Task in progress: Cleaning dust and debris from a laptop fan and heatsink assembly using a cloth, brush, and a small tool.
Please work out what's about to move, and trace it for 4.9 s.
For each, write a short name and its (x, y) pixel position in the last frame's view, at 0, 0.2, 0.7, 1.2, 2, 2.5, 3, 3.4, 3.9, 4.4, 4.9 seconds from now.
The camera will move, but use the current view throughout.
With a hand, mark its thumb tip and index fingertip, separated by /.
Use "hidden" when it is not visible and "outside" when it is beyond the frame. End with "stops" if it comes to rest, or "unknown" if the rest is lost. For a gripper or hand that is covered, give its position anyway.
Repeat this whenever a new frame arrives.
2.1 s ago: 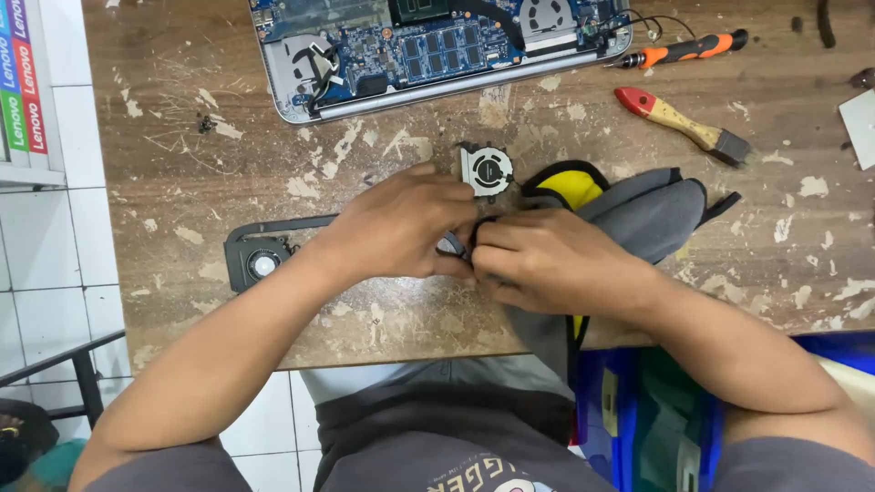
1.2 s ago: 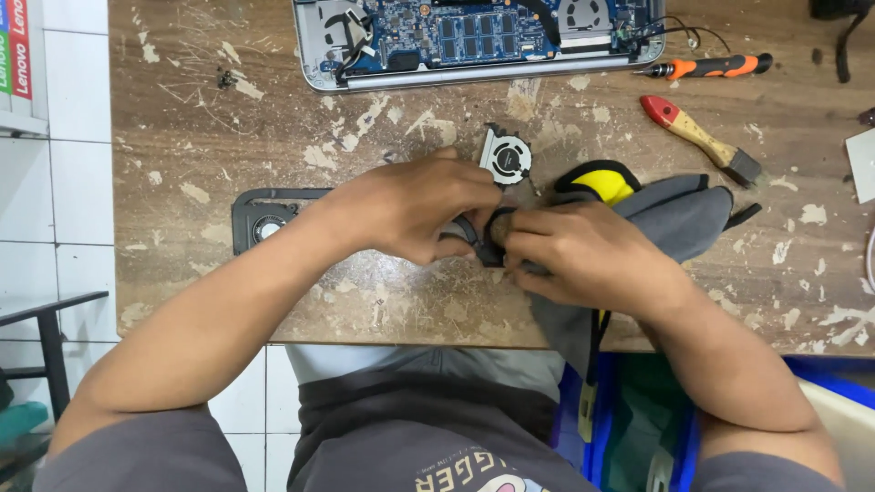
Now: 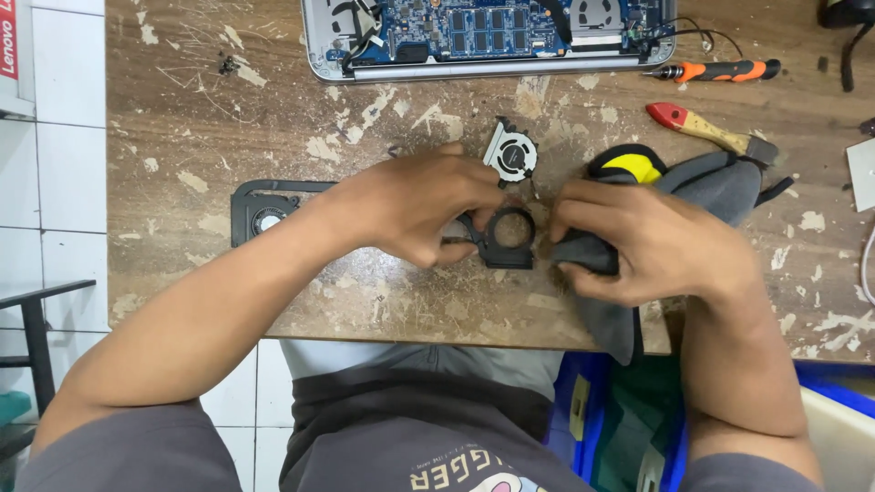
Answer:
grey and yellow cloth: (659, 219) (662, 217) (640, 229) (630, 242) (643, 249) (644, 246) (649, 240) (654, 237) (652, 233) (656, 233) (647, 243)
left hand: (469, 264)/(468, 233) (470, 265)/(470, 236) (464, 250)/(486, 229) (467, 251)/(476, 233) (468, 252)/(471, 235) (469, 252)/(470, 235) (468, 253)/(470, 236) (469, 254)/(474, 236) (469, 254)/(472, 237) (477, 250)/(468, 233) (474, 239)/(472, 228)
right hand: (569, 270)/(558, 243) (572, 248)/(569, 222) (522, 271)/(515, 258) (505, 221)/(509, 213) (553, 207)/(562, 196) (559, 216)/(552, 204) (534, 257)/(530, 250) (542, 258)/(540, 256) (535, 258)/(526, 256) (542, 247)/(538, 235) (529, 261)/(519, 246)

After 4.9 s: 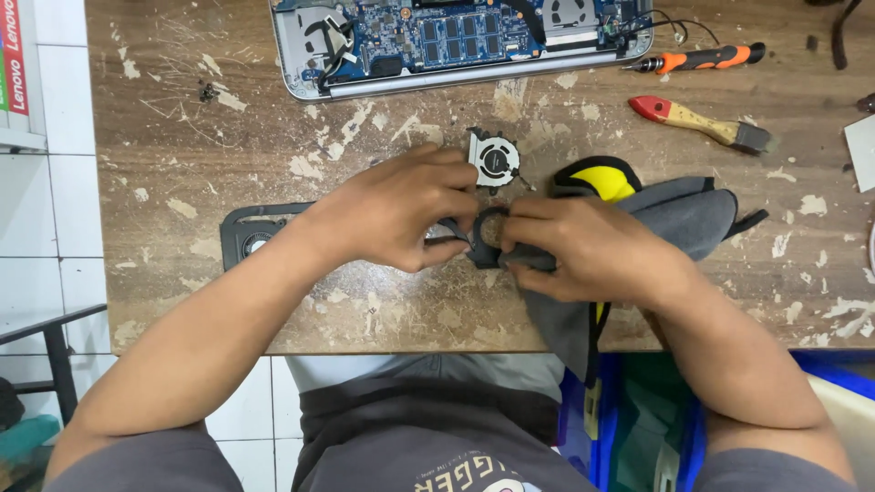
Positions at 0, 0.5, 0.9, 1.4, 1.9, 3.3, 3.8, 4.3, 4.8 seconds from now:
grey and yellow cloth: (636, 239) (642, 225) (637, 230) (622, 236) (644, 234) (639, 220) (635, 205) stops
right hand: (519, 264)/(507, 250) (530, 258)/(526, 249) (507, 259)/(498, 250) (492, 266)/(485, 254) (507, 271)/(499, 251) (505, 260)/(512, 250) (504, 256)/(508, 246) (502, 258)/(507, 248) (509, 250)/(514, 241)

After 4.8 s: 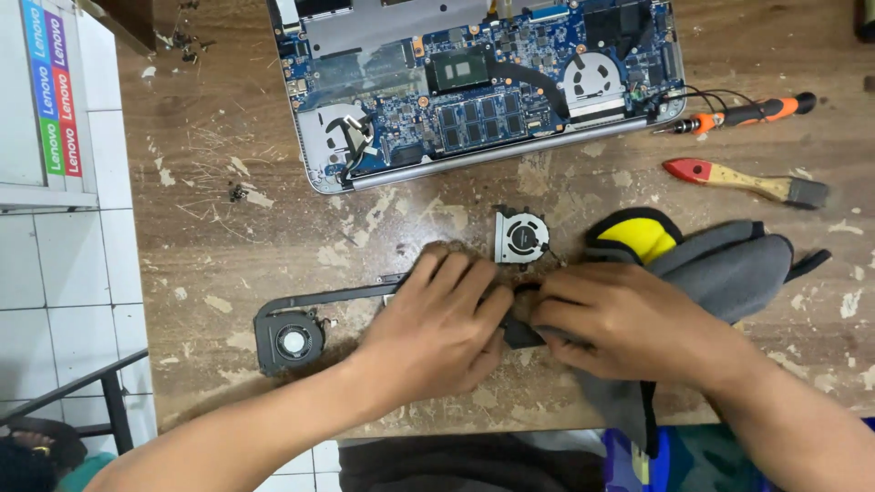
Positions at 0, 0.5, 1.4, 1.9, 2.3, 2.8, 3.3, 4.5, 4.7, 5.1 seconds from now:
grey and yellow cloth: (677, 290) (694, 287) (659, 291) (684, 301) (691, 300) (690, 295) (681, 299) (662, 317) (653, 315) (662, 319)
left hand: (498, 334)/(491, 298) (503, 323)/(495, 295) (495, 330)/(496, 288) (496, 332)/(496, 291) (494, 330)/(496, 293) (494, 330)/(494, 299) (495, 330)/(494, 298) (462, 325)/(491, 295) stops
right hand: (542, 333)/(546, 323) (553, 300)/(554, 292) (517, 306)/(516, 292) (540, 290)/(543, 276) (560, 323)/(551, 311) (555, 312)/(543, 299) (553, 327)/(543, 321) (512, 308)/(520, 302) (510, 316)/(511, 310) (518, 296)/(521, 287)

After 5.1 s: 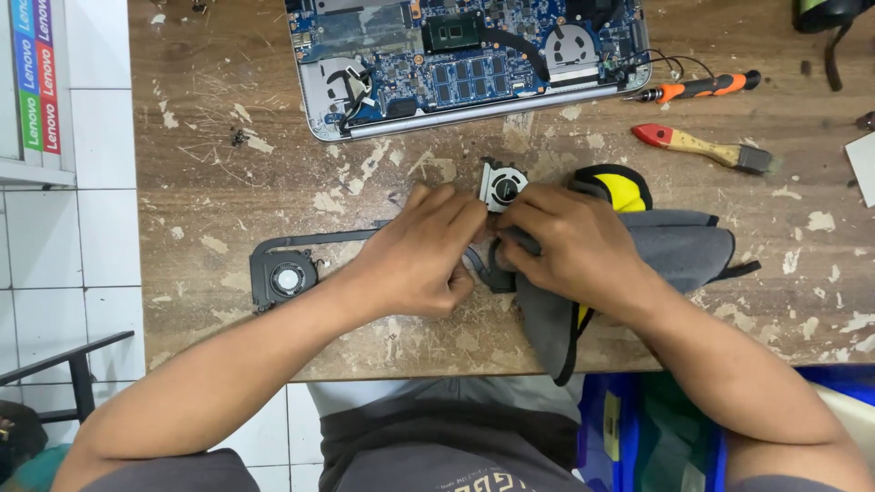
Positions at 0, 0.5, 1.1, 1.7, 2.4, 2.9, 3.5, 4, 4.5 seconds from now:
grey and yellow cloth: (629, 257) (642, 267) (650, 256) (651, 243) (616, 248) (632, 242) (626, 242) (642, 237) (654, 228)
right hand: (502, 242)/(505, 233) (525, 245)/(520, 237) (531, 248)/(527, 241) (540, 270)/(530, 264) (490, 272)/(491, 271) (516, 295)/(513, 296) (511, 296)/(513, 295) (528, 293)/(531, 296) (548, 277)/(549, 270)

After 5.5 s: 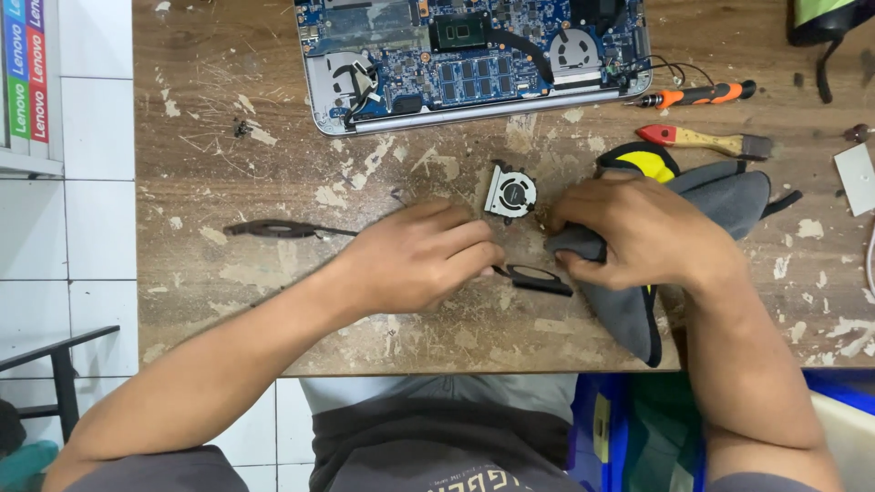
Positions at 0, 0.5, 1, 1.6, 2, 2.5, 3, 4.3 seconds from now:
grey and yellow cloth: (670, 225) (672, 224) (659, 244) (640, 252) (637, 254) (639, 260) (644, 253) (646, 318)
heatsink assembly with heat pipe and attached fan: (396, 246) (389, 258) stops
left hand: (483, 252)/(491, 254) (478, 257)/(481, 246) (482, 283)/(514, 249) (485, 269)/(500, 231) (488, 274)/(502, 226) (489, 265)/(504, 228) (491, 261)/(501, 233) (480, 271)/(509, 239)
right hand: (565, 261)/(557, 233) (586, 250)/(580, 225) (580, 280)/(571, 264) (532, 260)/(526, 240) (529, 266)/(527, 251) (528, 277)/(526, 265) (527, 273)/(531, 260) (541, 273)/(559, 252)

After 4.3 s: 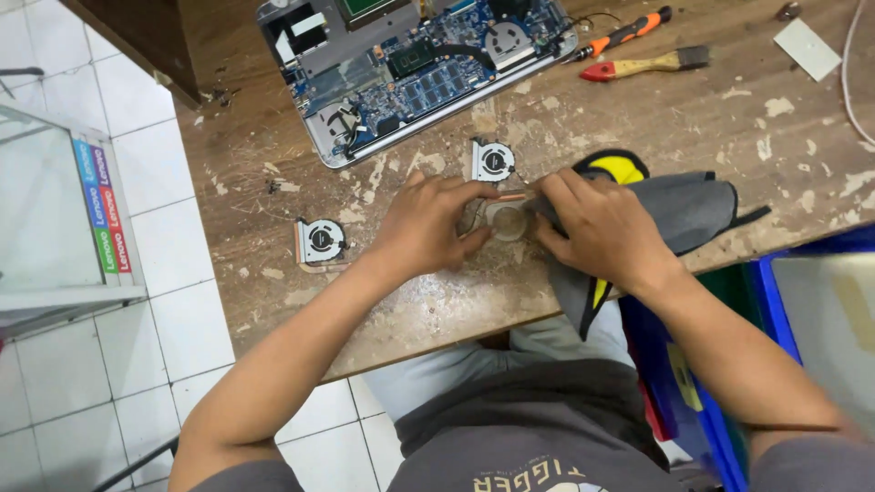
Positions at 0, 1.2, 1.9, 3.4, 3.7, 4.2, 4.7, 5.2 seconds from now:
grey and yellow cloth: (640, 223) (592, 259) (588, 246) (611, 246) (605, 269) (583, 249) (584, 261) (621, 248)
left hand: (485, 232)/(500, 197) (472, 224)/(484, 196) (467, 224)/(483, 198) (479, 219)/(485, 204) (477, 219)/(487, 202) (472, 227)/(487, 201) (471, 220)/(482, 202) (481, 255)/(499, 219)
right hand: (539, 219)/(547, 195) (503, 215)/(509, 206) (488, 228)/(490, 215) (518, 216)/(525, 207) (511, 257)/(520, 244) (485, 219)/(489, 209) (493, 254)/(495, 246) (538, 265)/(534, 250)

